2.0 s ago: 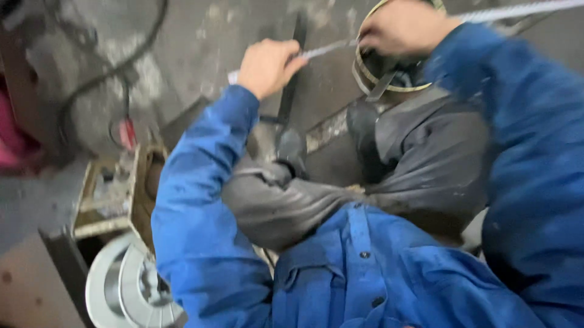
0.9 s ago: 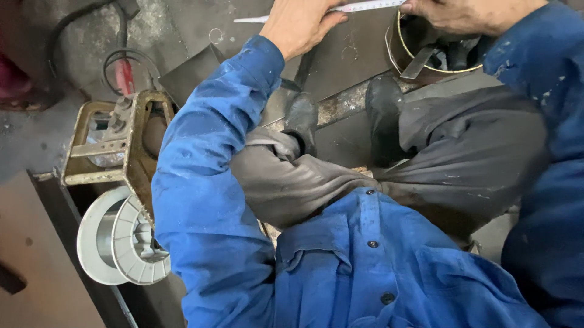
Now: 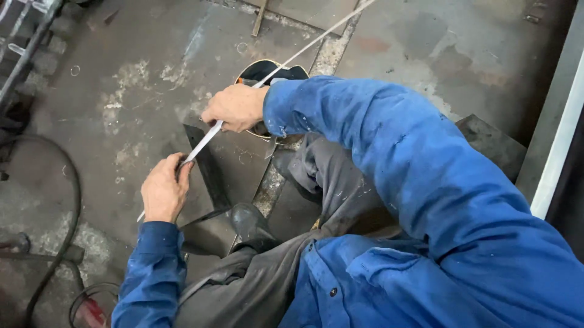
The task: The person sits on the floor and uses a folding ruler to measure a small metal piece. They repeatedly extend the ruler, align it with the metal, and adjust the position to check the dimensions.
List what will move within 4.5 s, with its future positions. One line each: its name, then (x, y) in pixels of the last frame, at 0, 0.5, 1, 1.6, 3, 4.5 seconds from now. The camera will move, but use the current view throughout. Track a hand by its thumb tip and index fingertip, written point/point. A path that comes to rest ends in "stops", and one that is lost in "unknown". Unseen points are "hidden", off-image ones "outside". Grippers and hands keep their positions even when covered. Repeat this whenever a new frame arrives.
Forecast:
white measuring tape strip: (278, 69) (274, 73) (269, 69) (266, 81) (262, 94) (223, 138)
left hand: (190, 163)/(182, 157) (191, 168)/(188, 165) (201, 173)/(193, 167) (198, 181)/(190, 178) (200, 179)/(194, 171) (194, 179)/(190, 176)
right hand: (223, 127)/(216, 122) (228, 125)/(225, 118) (222, 144)/(215, 134) (230, 141)/(219, 134) (229, 148)/(218, 140) (226, 144)/(223, 135)

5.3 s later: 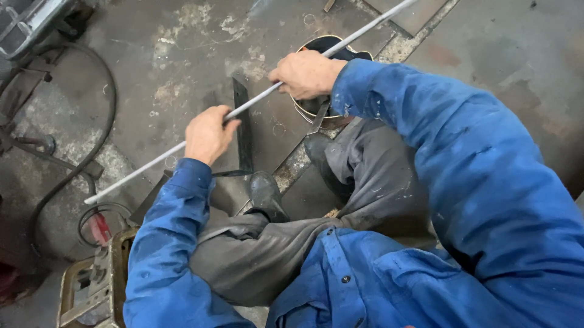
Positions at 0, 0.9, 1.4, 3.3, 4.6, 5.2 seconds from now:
white measuring tape strip: (272, 88) (256, 93) (242, 101) (238, 93) (249, 102) (264, 92)
left hand: (236, 122)/(228, 115) (233, 117)/(224, 107) (229, 111)/(227, 110) (231, 103)/(224, 91) (234, 119)/(226, 113) (232, 120)/(224, 114)
right hand: (284, 91)/(283, 83) (278, 88)/(273, 74) (276, 82)/(279, 75) (292, 67)/(296, 67) (296, 81)/(288, 74) (306, 74)/(294, 67)

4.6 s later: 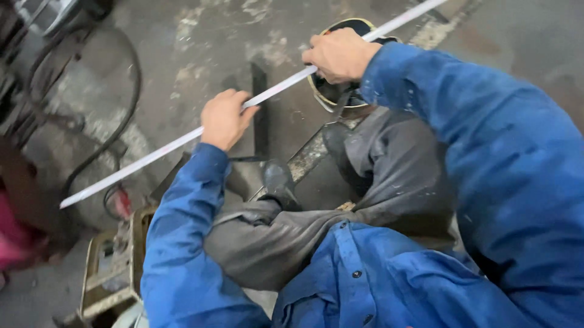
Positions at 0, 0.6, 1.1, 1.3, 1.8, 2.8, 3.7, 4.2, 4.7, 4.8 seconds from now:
white measuring tape strip: (272, 91) (288, 81) (288, 79) (289, 80) (293, 77) (292, 87) (290, 89) (302, 75) (323, 61) (325, 60)
left hand: (256, 108)/(248, 101) (253, 109)/(246, 102) (251, 109)/(244, 101) (251, 110)/(244, 100) (253, 111)/(243, 105) (257, 121)/(243, 114) (259, 124)/(241, 119) (264, 116)/(249, 108) (252, 121)/(240, 111) (252, 121)/(240, 111)
right hand: (322, 71)/(314, 63) (333, 64)/(321, 55) (333, 61)/(324, 54) (332, 61)/(323, 54) (333, 60)/(321, 52) (335, 62)/(322, 55) (340, 58)/(325, 56) (318, 72)/(307, 67) (330, 64)/(317, 58) (336, 60)/(318, 57)

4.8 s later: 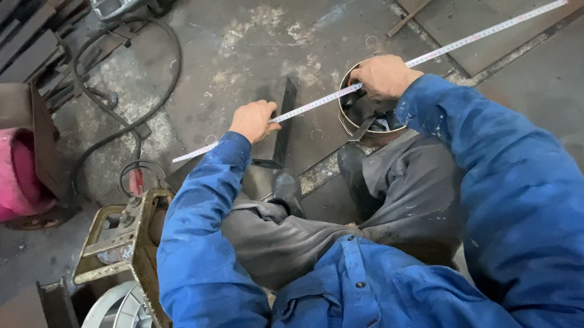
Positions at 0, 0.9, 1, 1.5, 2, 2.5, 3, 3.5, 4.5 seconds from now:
white measuring tape strip: (360, 87) (360, 85) (362, 84) (379, 78) (396, 70) (413, 60) (420, 56) (431, 52) (434, 53)
left hand: (279, 127)/(271, 115) (281, 125)/(274, 111) (278, 126)/(271, 112) (281, 131)/(267, 120) (291, 126)/(279, 117) (278, 130)/(270, 119) (290, 127)/(283, 117) (281, 129)/(275, 119) (283, 128)/(277, 117)
right hand: (370, 89)/(353, 83) (366, 89)/(351, 81) (369, 87)/(351, 82) (373, 89)/(354, 81) (355, 96)/(347, 88) (362, 91)/(351, 83) (352, 95)/(344, 88) (361, 94)/(347, 84) (356, 91)/(349, 86)

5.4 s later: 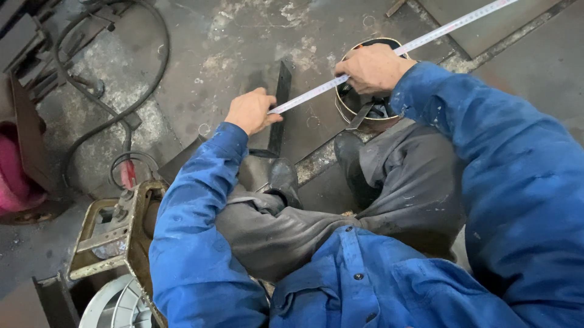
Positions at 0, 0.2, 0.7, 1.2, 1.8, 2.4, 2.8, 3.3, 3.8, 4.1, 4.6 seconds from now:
white measuring tape strip: (433, 36) (429, 41) (399, 61) (361, 75) (334, 81) (318, 87) (289, 95) (247, 105) (220, 118) (213, 115) (207, 111)
left hand: (279, 119)/(274, 107) (293, 112)/(289, 100) (294, 108)/(290, 98) (290, 107)/(285, 98) (289, 107)/(285, 98) (290, 109)/(287, 98) (271, 108)/(266, 102) (268, 101)/(266, 94) (282, 101)/(280, 92) (269, 98)/(265, 93) (257, 99)/(253, 94)
right hand: (354, 81)/(341, 72) (338, 85)/(332, 79) (343, 87)/(332, 80) (339, 87)/(332, 80) (340, 85)/(335, 78) (339, 83)/(331, 75) (353, 73)/(344, 68) (364, 71)/(348, 66) (352, 79)/(347, 74) (364, 68)/(349, 65) (375, 57)/(364, 53)

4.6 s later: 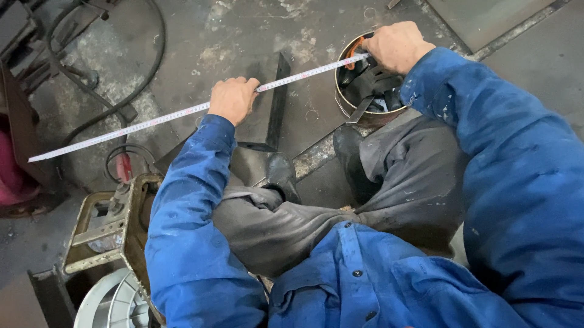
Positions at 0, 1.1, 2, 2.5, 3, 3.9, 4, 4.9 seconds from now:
white measuring tape strip: (206, 106) (258, 89) (311, 77) (310, 77) (322, 75) (328, 73) stops
left hand: (257, 93)/(253, 88) (267, 91)/(263, 86) (282, 92)/(279, 85) (274, 92)/(271, 87) (284, 95)/(281, 86) (278, 95)/(273, 87) stops
right hand: (377, 53)/(366, 48) (369, 55)/(356, 53) (339, 76)/(343, 65) (354, 71)/(350, 61) (346, 74)/(340, 63) (350, 73)/(344, 61) stops

